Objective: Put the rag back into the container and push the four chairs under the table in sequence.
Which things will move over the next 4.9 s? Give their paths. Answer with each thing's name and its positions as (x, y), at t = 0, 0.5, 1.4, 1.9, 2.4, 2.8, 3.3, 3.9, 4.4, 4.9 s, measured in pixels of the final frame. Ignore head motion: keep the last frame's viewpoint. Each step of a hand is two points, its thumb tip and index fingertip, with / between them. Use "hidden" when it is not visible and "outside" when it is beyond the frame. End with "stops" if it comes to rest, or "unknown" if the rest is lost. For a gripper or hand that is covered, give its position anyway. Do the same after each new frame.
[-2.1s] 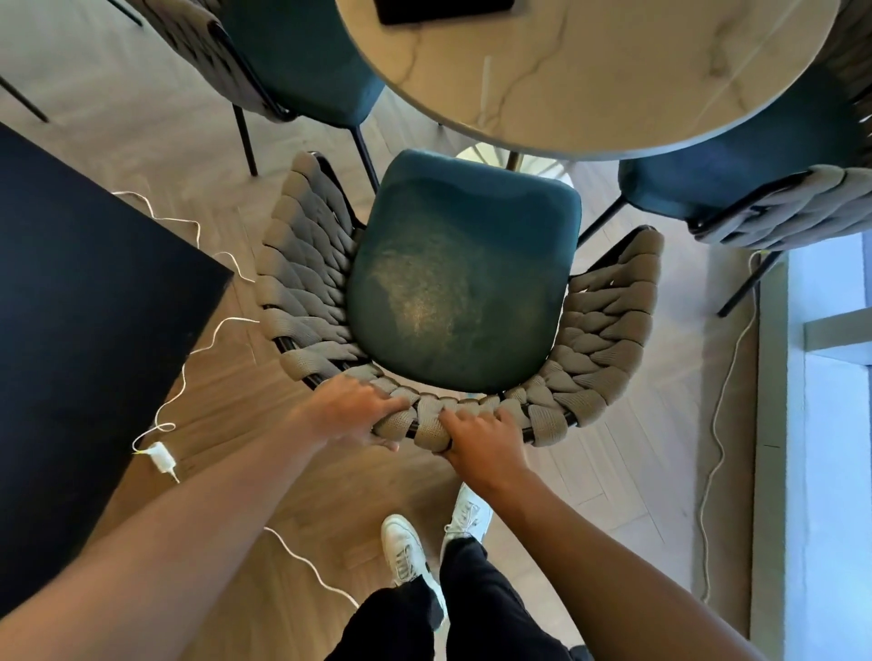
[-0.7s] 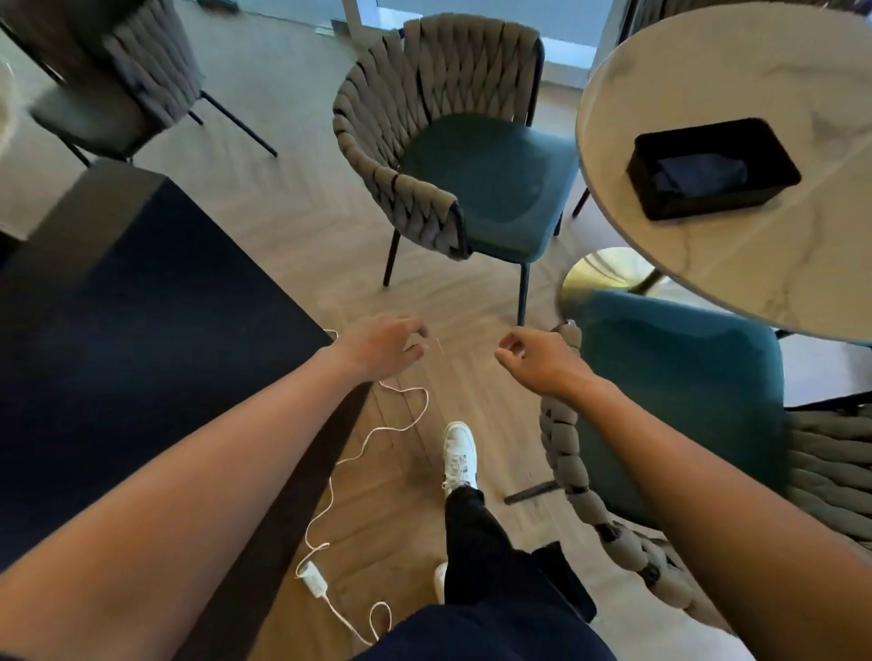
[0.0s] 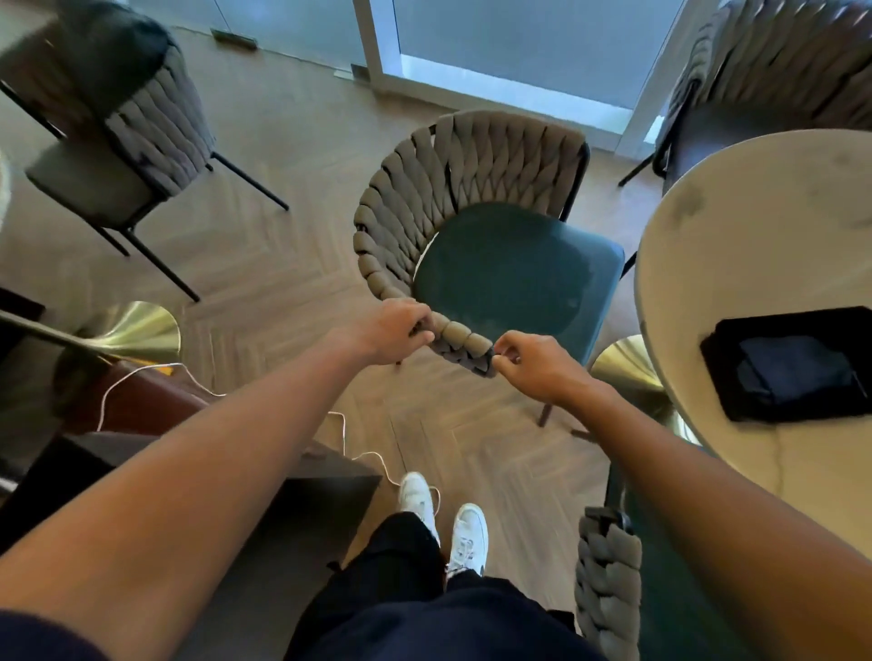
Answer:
teal chair with woven backrest: (497, 273) (497, 273) (497, 273) (503, 285) (503, 291) (504, 302) (532, 302) (534, 310) (531, 308) (542, 312)
left hand: (432, 335)/(431, 327) (393, 238)/(396, 236) (390, 162)/(402, 168) (366, 179)/(398, 184) (357, 191)/(387, 195) (354, 210)/(385, 211) (388, 207)/(423, 220) (386, 219)/(415, 223) (406, 185)/(425, 198) (459, 53)/(476, 62)
right hand: (496, 358)/(494, 353) (445, 270)/(447, 268) (405, 190)/(411, 196) (352, 184)/(380, 198) (359, 207)/(383, 212) (356, 231)/(383, 233) (386, 237)/(410, 238) (387, 232)/(411, 243) (387, 198)/(404, 224) (437, 61)/(451, 79)

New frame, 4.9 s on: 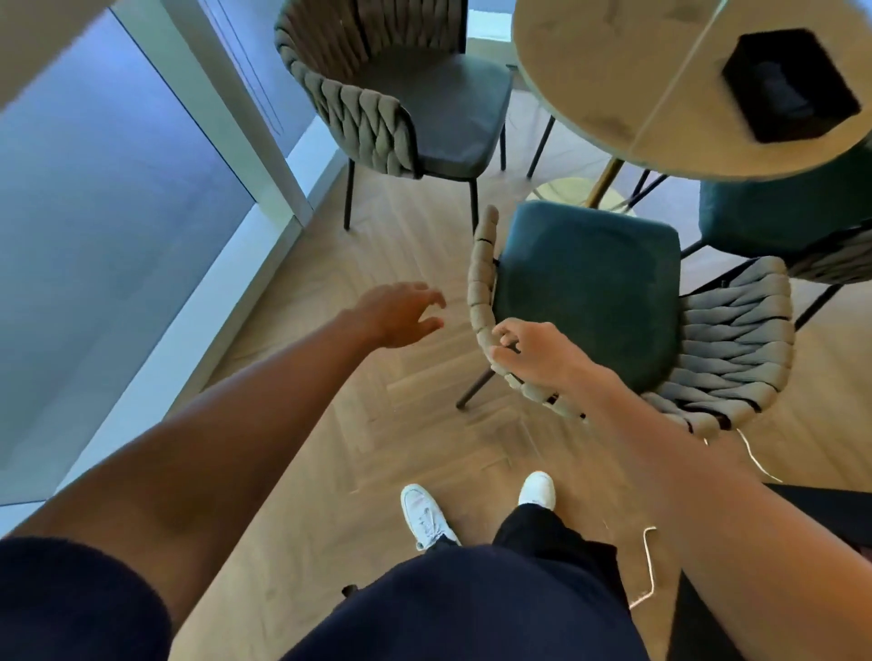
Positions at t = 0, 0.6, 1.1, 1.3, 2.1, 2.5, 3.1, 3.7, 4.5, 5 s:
gray chair with woven backrest: (420, 102) (420, 102) (420, 102) (420, 102) (424, 113) (442, 122) (447, 124) (455, 125) (457, 122) (453, 117)
left hand: (444, 321)/(444, 302) (311, 225)/(311, 221) (294, 104)/(296, 104) (293, 75)/(294, 75) (302, 44)/(278, 15) (322, 56)/(299, 28) (325, 34)/(306, 17) (329, 56)/(316, 39) (336, 48)/(321, 35) (329, 39)/(316, 17)
right hand: (490, 345)/(490, 334) (378, 233)/(380, 233) (340, 117)/(342, 123) (329, 94)/(333, 94) (313, 106)/(336, 97) (330, 100)/(356, 97) (337, 84)/(336, 102) (369, 97)/(374, 117) (373, 93)/(375, 112) (368, 89)/(366, 107)

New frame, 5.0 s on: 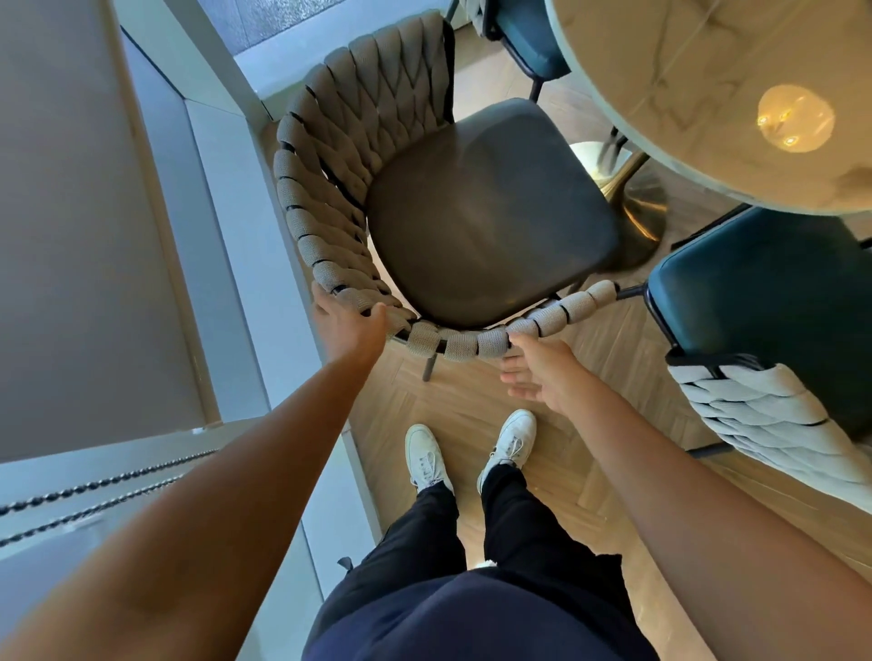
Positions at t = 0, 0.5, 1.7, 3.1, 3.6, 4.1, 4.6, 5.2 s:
teal chair with woven backrest: (777, 327) (777, 327) (777, 327) (818, 340) (836, 343) (840, 339) (846, 346) (849, 347)
gray chair with woven backrest: (470, 218) (502, 235) stops
left hand: (383, 305)/(324, 283) (542, 316)/(538, 303) outside outside outside outside outside outside
right hand: (510, 338)/(507, 353) (640, 382)/(627, 391) outside outside outside outside outside outside

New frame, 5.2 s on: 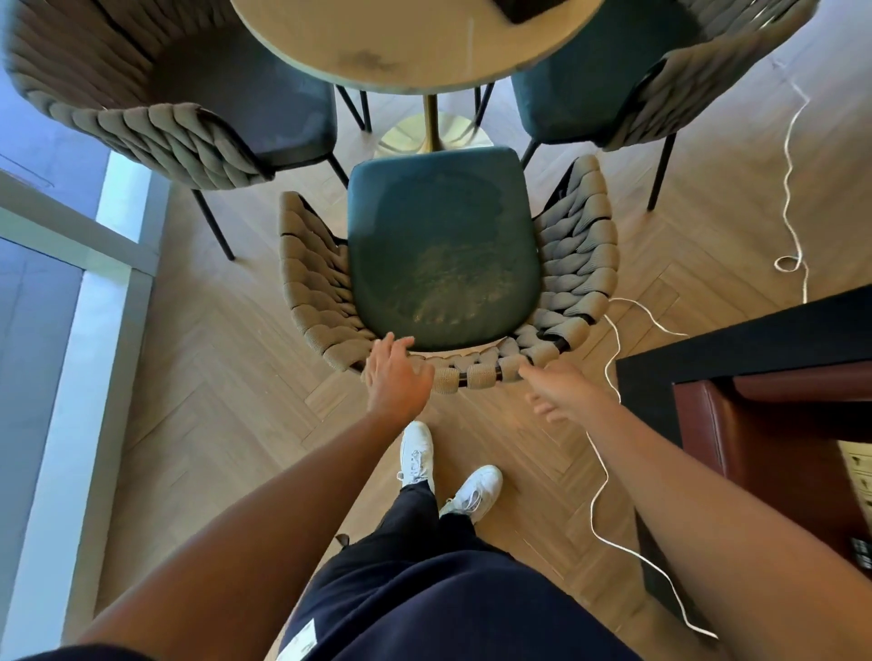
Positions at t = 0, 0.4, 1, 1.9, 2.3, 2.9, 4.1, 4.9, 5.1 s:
teal chair with woven backrest: (620, 71) (620, 71) (620, 71) (620, 71) (620, 71) (620, 71) (620, 71) (609, 55) (613, 51)
left hand: (426, 361)/(408, 338) (491, 281)/(485, 270) (570, 180)/(558, 176) (579, 61)/(563, 65) (634, 27)/(620, 36) outside/(700, 2) outside outside outside/(794, 10)
right hand: (523, 366)/(526, 381) (575, 275)/(579, 300) (638, 170)/(640, 193) (613, 54)/(618, 65) outside/(667, 3) outside outside outside outside

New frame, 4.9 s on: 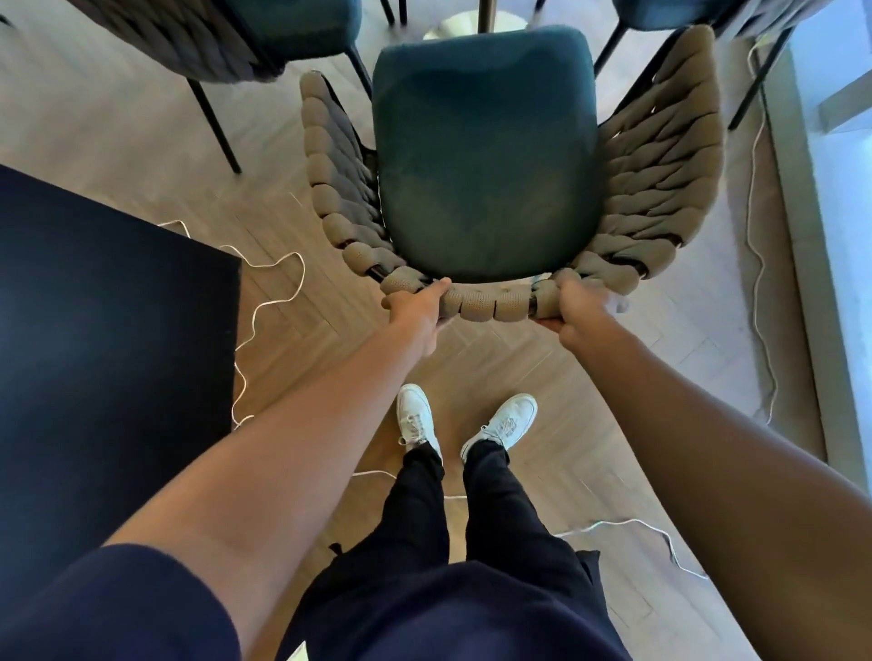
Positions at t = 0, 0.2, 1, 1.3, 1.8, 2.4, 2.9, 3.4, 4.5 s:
teal chair with woven backrest: (681, 14) (681, 14) (681, 14) (681, 14) (681, 14) (681, 14) (681, 14) (681, 14) outside
left hand: (449, 280)/(413, 292) (454, 290)/(417, 300) (460, 284)/(424, 301) (449, 290)/(420, 303) (568, 262)/(557, 272) outside/(853, 153) outside outside outside
right hand: (560, 275)/(594, 292) (567, 288)/(593, 310) (572, 297)/(604, 310) (564, 301)/(584, 312) (676, 291)/(653, 317) outside outside outside outside

